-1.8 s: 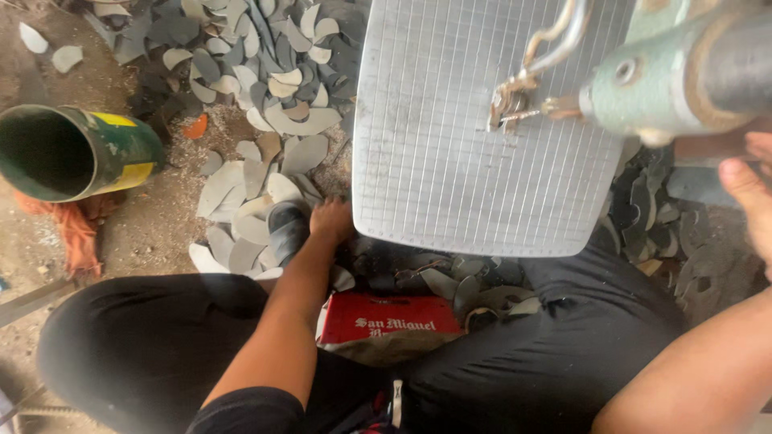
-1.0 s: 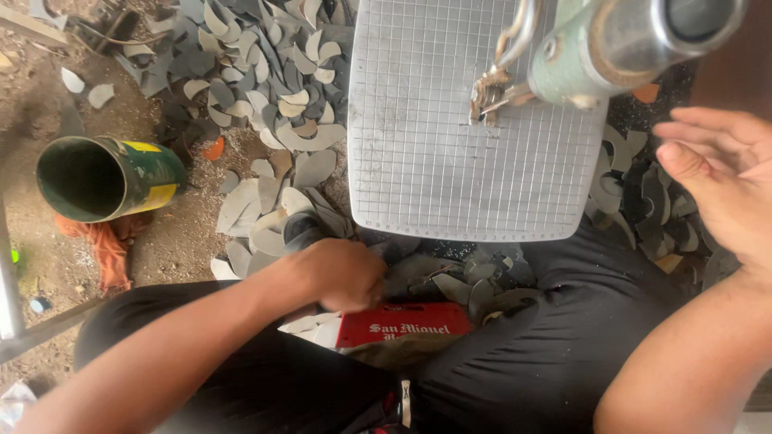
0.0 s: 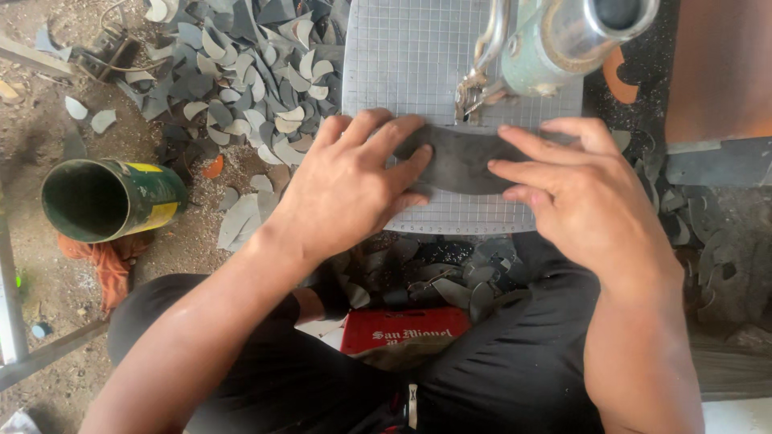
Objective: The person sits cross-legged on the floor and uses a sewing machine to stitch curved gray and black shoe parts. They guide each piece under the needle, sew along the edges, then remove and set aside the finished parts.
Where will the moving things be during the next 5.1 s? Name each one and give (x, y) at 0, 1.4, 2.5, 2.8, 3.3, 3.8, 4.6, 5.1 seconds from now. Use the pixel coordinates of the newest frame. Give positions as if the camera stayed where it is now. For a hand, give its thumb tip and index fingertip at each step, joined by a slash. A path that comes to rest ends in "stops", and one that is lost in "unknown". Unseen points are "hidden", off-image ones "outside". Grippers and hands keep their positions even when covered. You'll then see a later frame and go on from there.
dark gray curved shoe piece: (464, 159) (477, 137) (466, 113) (473, 122) (474, 118) (470, 122) (465, 108) (465, 100)
left hand: (421, 200)/(425, 154) (437, 158)/(433, 136) unknown
right hand: (514, 197)/(494, 167) (497, 162)/(509, 128) (452, 157)/(491, 143) (480, 194)/(496, 138) (497, 194)/(496, 149) (458, 196)/(480, 150) (432, 174)/(461, 142) (428, 163)/(457, 134)

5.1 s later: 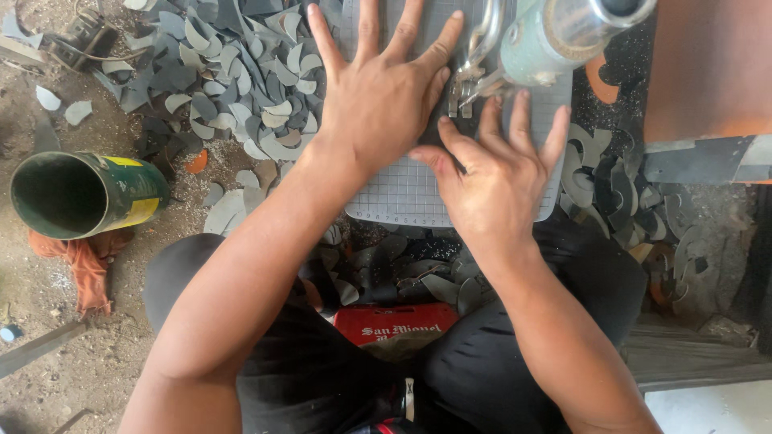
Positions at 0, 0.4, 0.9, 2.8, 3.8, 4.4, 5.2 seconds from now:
light gray curved shoe piece: hidden hidden hidden hidden (425, 313) (445, 153) (441, 132)
left hand: (444, 77)/(456, 12) (443, 152)/(425, 119) (436, 134)/(428, 95) (422, 209)/(408, 187) (399, 301)/(421, 290) (402, 194)/(405, 135) (412, 163)/(405, 115)
right hand: (419, 157)/(448, 129) (508, 108)/(503, 90) (521, 81)/(512, 68) (729, 107)/(732, 99) (663, 136)/(679, 107) (501, 191)/(486, 162) (506, 151)/(490, 138)

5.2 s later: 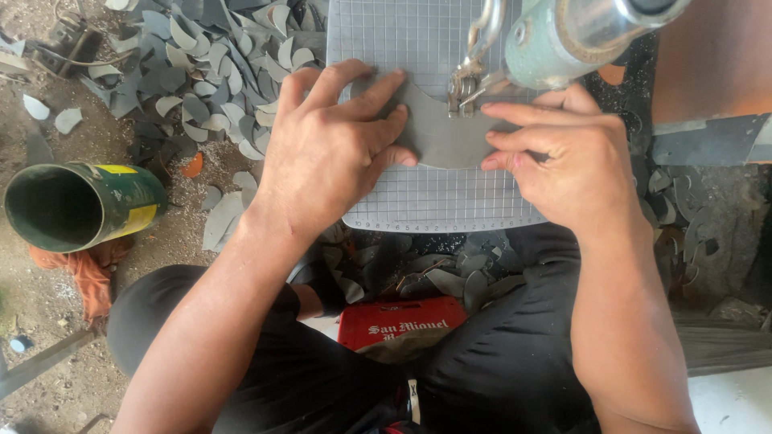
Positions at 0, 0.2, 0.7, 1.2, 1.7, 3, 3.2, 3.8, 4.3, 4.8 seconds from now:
light gray curved shoe piece: (439, 130) (442, 128) (452, 125) (455, 122) (452, 119) (455, 90) (452, 89) (451, 82) (439, 74) (434, 71)
left hand: (410, 164)/(400, 115) (413, 162)/(397, 118) (435, 166)/(404, 126) (454, 159)/(415, 129) (449, 168)/(421, 116) (454, 187)/(449, 140) (461, 185)/(449, 142) (476, 176)/(457, 126) (429, 175)/(433, 129) (437, 167)/(439, 118)
right hand: (507, 147)/(490, 134) (514, 138)/(492, 128) (518, 101)/(515, 89) (518, 56)/(536, 33) (469, 129)/(483, 95) (499, 93)/(483, 68) (505, 89)/(470, 52) (480, 153)/(478, 126) (452, 169)/(478, 134) (465, 155)/(483, 119)

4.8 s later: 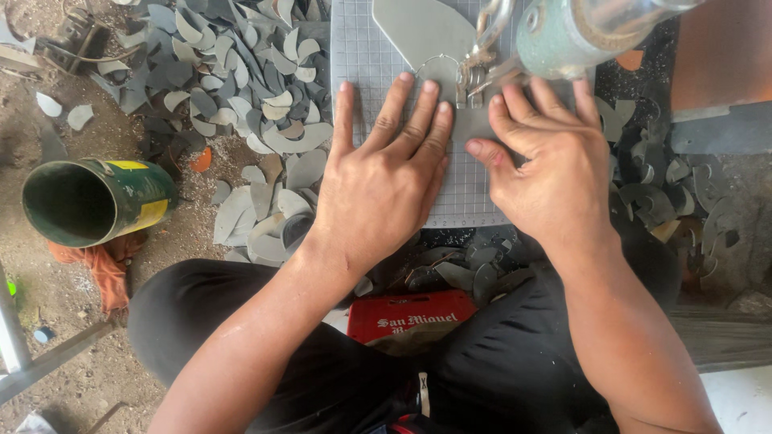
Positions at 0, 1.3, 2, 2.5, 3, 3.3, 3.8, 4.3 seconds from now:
light gray curved shoe piece: (439, 58) (417, 36) (412, 26) hidden hidden hidden hidden hidden
left hand: (443, 158)/(444, 107) (442, 131)/(441, 81) (442, 118)/(442, 61) (310, 117)/(297, 95) (398, 235)/(377, 226) (410, 241)/(374, 226) (426, 271)/(433, 249) (396, 177)/(458, 129)
right hand: (473, 145)/(491, 108) (495, 96)/(503, 41) (504, 58)/(495, 24) (633, 50)/(642, 31) (706, 114)/(715, 94) (704, 95)/(716, 77) (679, 105)/(688, 79) (509, 233)/(493, 185)

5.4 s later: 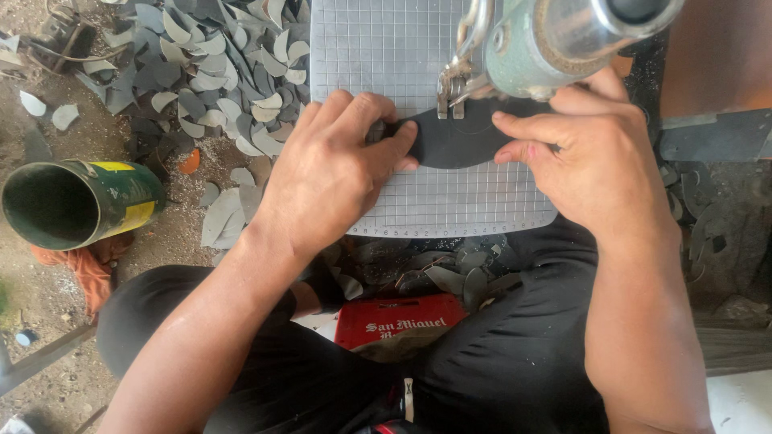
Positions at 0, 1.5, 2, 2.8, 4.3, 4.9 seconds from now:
black curved shoe piece: (463, 135) (455, 115) (462, 111) (459, 107) (448, 87) (456, 83)
right hand: (518, 141)/(497, 113) (445, 166)/(479, 123) (518, 173)/(497, 144) (449, 189)/(462, 143) (485, 120)/(489, 87) (486, 109)/(483, 83)

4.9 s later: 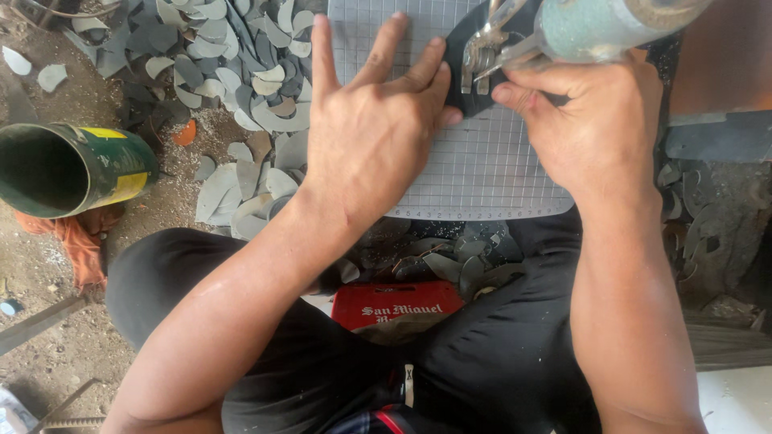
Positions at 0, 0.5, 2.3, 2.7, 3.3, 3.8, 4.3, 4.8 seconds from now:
rough gray curved shoe piece: hidden hidden hidden hidden (530, 256) (536, 138) (510, 115) (503, 109)
left hand: (452, 114)/(441, 71) (454, 91)/(449, 48) (385, 228)/(378, 220) (399, 259)/(413, 239) (472, 273)/(482, 246) (460, 213)/(454, 148) (451, 171)/(446, 130) (446, 154)/(444, 116)

